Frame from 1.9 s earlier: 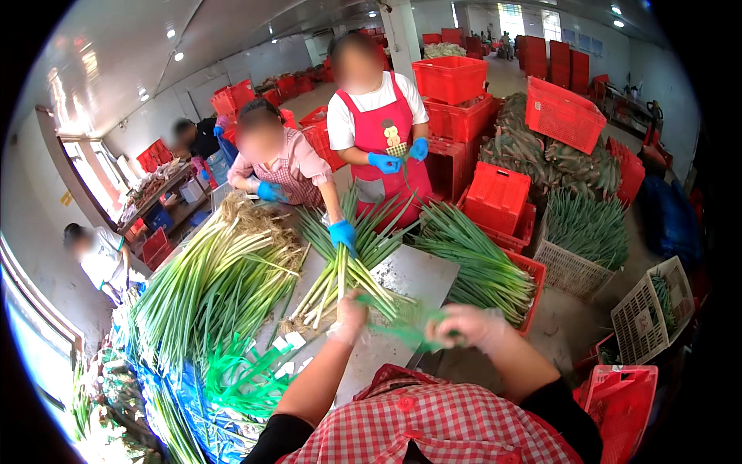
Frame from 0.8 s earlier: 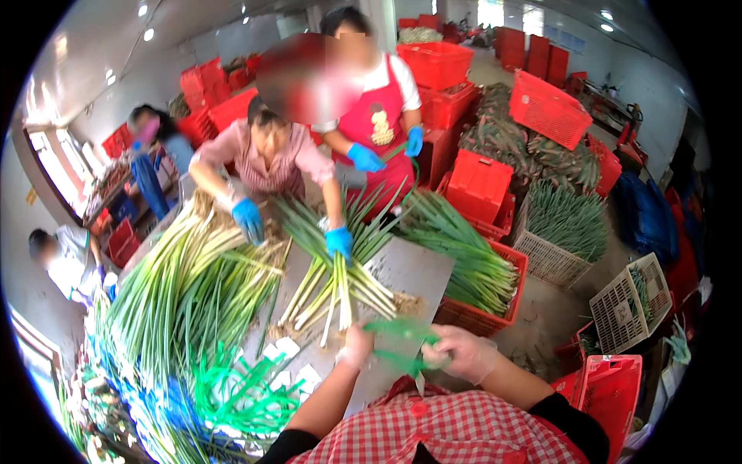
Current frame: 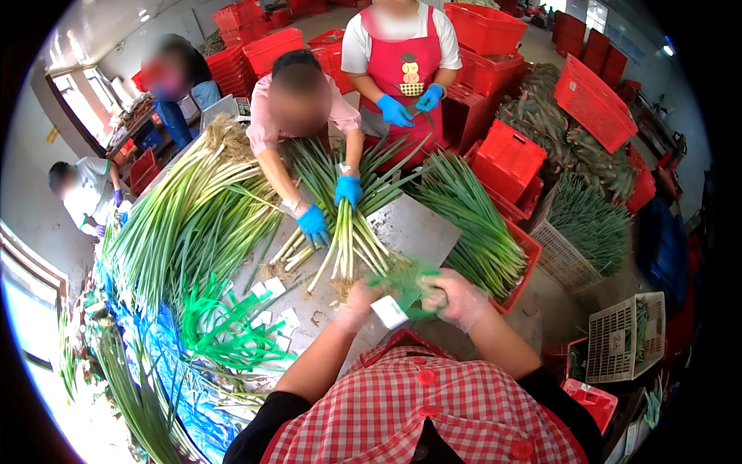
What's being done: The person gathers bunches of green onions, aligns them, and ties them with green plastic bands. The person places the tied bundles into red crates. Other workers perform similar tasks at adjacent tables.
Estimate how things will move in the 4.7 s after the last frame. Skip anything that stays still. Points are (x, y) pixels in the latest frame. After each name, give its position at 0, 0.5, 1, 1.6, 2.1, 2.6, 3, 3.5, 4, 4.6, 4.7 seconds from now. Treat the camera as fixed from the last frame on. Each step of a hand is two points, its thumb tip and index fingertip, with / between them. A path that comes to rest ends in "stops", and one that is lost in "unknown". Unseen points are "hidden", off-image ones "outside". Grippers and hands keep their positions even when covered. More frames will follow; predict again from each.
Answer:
green mesh sleeve with white label: (403, 290) (400, 294) (391, 295) (415, 289) (420, 289) (415, 298) (398, 299) (442, 307) (444, 317) (425, 325) (433, 328)
bunch of green onions: (345, 218) (345, 218) (345, 218) (345, 218) (345, 218) (343, 197) (326, 201) (344, 206) (350, 201) (333, 215) (342, 213)
left hand: (389, 284)/(390, 288) (358, 288)/(367, 305) (384, 315)/(392, 298) (418, 322)/(427, 295) (405, 330)/(411, 305) (346, 262)/(343, 266) (360, 244)/(369, 243) (383, 321)/(386, 295) (301, 285)/(303, 283) (367, 231)/(383, 231) (383, 232)/(393, 232)
right hand: (430, 282)/(424, 277) (434, 279)/(430, 267) (394, 303)/(402, 294) (412, 266)/(410, 274) (401, 248)/(411, 228) (389, 290)/(383, 280) (349, 284)/(364, 248) (400, 263)/(402, 240) (407, 269)/(412, 248) (384, 301)/(388, 289) (395, 307)/(398, 294)

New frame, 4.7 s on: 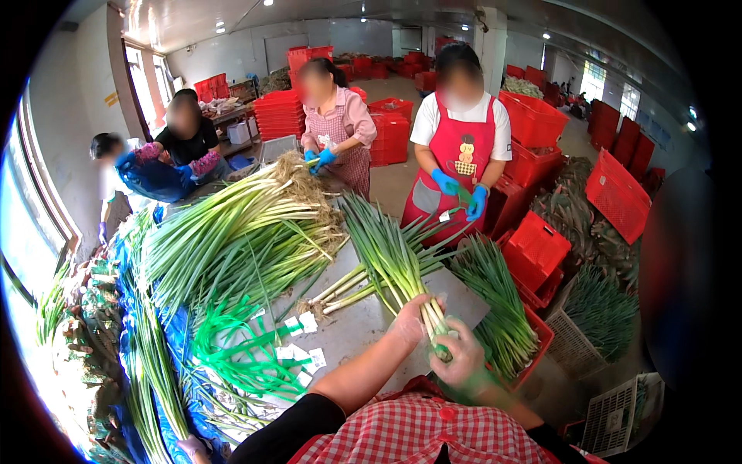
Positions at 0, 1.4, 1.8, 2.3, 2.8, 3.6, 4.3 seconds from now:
green mesh sleeve with white label: (467, 376) (481, 343) (410, 308) (405, 303) (412, 334) (416, 329) (438, 314)
bunch of green onions: (398, 269) (402, 262) (398, 287) (405, 304) (402, 323) (411, 322) (407, 274)
left hand: (426, 294)/(435, 295) (490, 376)/(498, 345) (385, 265)/(386, 265) (332, 272)/(322, 273) (318, 284)/(313, 286) (332, 267)/(331, 275) (381, 248)/(392, 229)
right hand: (436, 355)/(442, 343) (445, 301)/(449, 296) (433, 353)/(434, 348) (487, 344)/(499, 335) (486, 374)/(482, 371) (489, 377)/(496, 372) (511, 416)/(512, 408)

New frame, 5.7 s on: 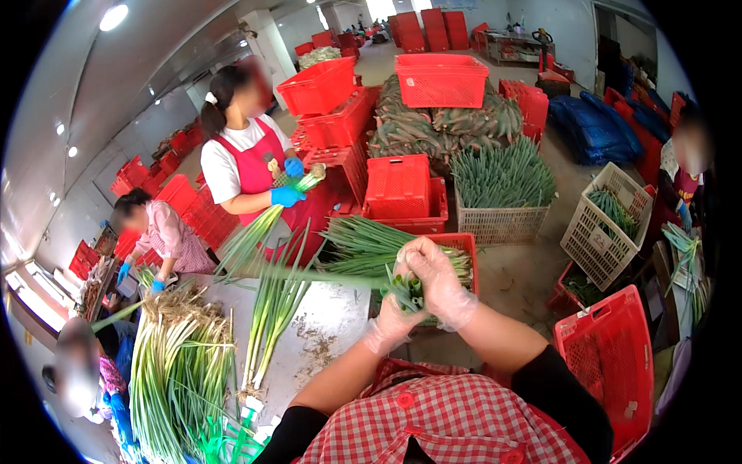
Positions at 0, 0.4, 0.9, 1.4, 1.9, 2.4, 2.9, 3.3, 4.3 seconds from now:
green mesh sleeve with white label: (403, 290) (436, 281) (465, 282) (490, 287) (501, 296) (435, 234) (410, 264) hidden hidden
bunch of green onions: (377, 284) (419, 247) (471, 265) (495, 275) (511, 292) (418, 223) (398, 259) hidden hidden
long green onion leaf: hidden (349, 163) (508, 207) (518, 215) (543, 185) (563, 241) hidden hidden hidden
left hand: (439, 307)/(422, 271) (451, 258)/(443, 231) (477, 288)/(480, 271) (498, 291)/(502, 275) (505, 283)/(504, 277) (427, 216)/(417, 206) (369, 278)/(354, 275) (309, 383)/(305, 382) (185, 448)/(183, 448)
right hand: (409, 255)/(406, 256) (485, 224)/(474, 206) (481, 235)/(470, 238) (501, 236)/(488, 241) (521, 221)/(515, 226) (555, 257)/(556, 252) (513, 276)/(518, 267) (421, 316)/(418, 312) (309, 391)/(306, 388)

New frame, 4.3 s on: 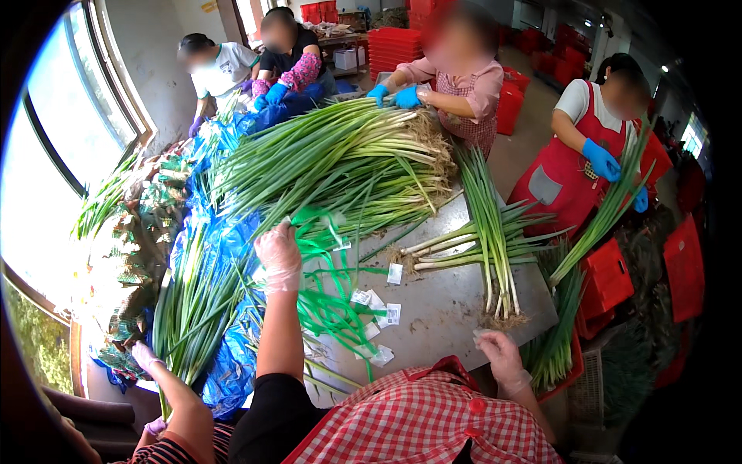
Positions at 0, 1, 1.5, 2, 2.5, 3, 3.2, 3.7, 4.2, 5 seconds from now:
green mesh sleeve with white label: (311, 238) (440, 297) (433, 341) (433, 312) (459, 275) (440, 330) (457, 339) (501, 312) (510, 315) (500, 331)
left hand: (293, 229)/(290, 226) (297, 257)/(295, 258) (423, 315)/(449, 331) (411, 287)/(414, 288) (299, 211)/(302, 208) (417, 271)/(440, 279) (381, 237)/(397, 248) (505, 335)/(498, 357) (484, 319)/(490, 321) (493, 327)/(496, 307)
right hand: (483, 344)/(482, 338) (535, 338)/(532, 335) (447, 361)/(453, 353) (462, 338)/(456, 328) (546, 302)/(540, 295) (471, 366)/(463, 357) (515, 398)/(513, 397) (520, 345)/(523, 323) (528, 313)/(521, 312) (508, 314)/(512, 309)

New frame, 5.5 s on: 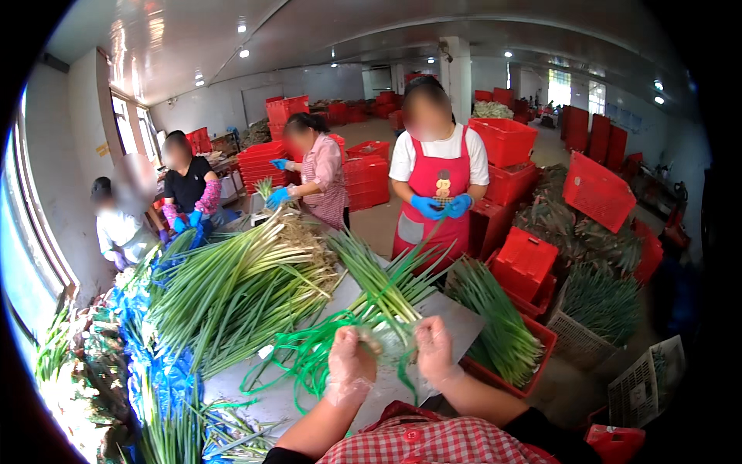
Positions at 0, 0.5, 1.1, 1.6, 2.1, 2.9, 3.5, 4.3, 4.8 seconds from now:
green mesh sleeve with white label: (392, 342) (389, 364) (390, 358) (382, 371) (383, 358) (409, 354) (409, 367) (394, 375) (407, 368)
left hand: (350, 329)/(352, 332) (369, 345)/(368, 347) (374, 358)/(375, 357) (332, 349)/(339, 358) (324, 338)/(333, 349) (400, 356)/(402, 347) (381, 356)/(385, 362) (366, 361)/(375, 371) (383, 363)/(386, 365)
right hand: (417, 329)/(419, 331) (394, 351)/(392, 346) (412, 341)/(403, 335) (419, 346)/(414, 349) (433, 336)/(432, 337) (407, 346)/(429, 343) (434, 366)/(421, 348) (418, 390)/(410, 376) (436, 370)/(414, 371)

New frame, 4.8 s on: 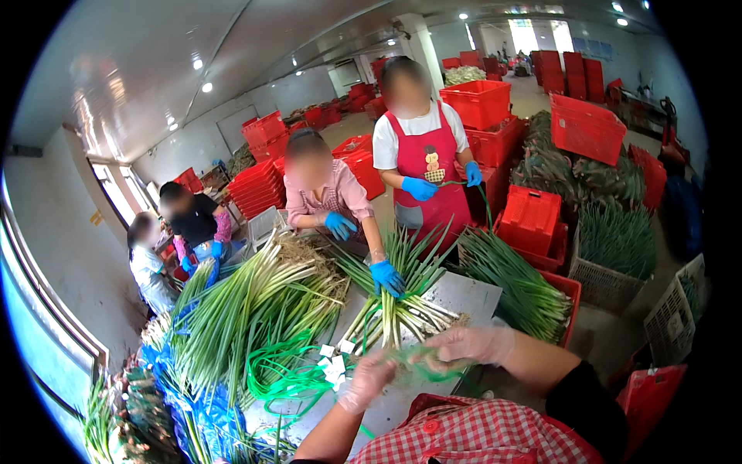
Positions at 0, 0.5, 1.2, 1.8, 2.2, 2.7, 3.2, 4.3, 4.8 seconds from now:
green mesh sleeve with white label: (417, 363) (442, 343) (438, 329) (428, 345) (416, 349) (391, 354) (417, 355) (404, 357) (428, 346)
left hand: (396, 362)/(399, 364) (421, 381)/(416, 374) (416, 363)/(419, 350) (417, 361)/(418, 362) (375, 352)/(382, 354) (364, 335)/(367, 334) (413, 369)/(418, 359) (354, 363)/(377, 347) (416, 364)/(425, 356)
right hand: (442, 361)/(423, 366) (448, 299)/(437, 319) (454, 322)/(431, 274) (436, 342)/(418, 306) (444, 337)/(438, 322) (433, 366)/(422, 371) (432, 353)/(401, 319) (458, 360)/(452, 364) (430, 352)/(438, 335)

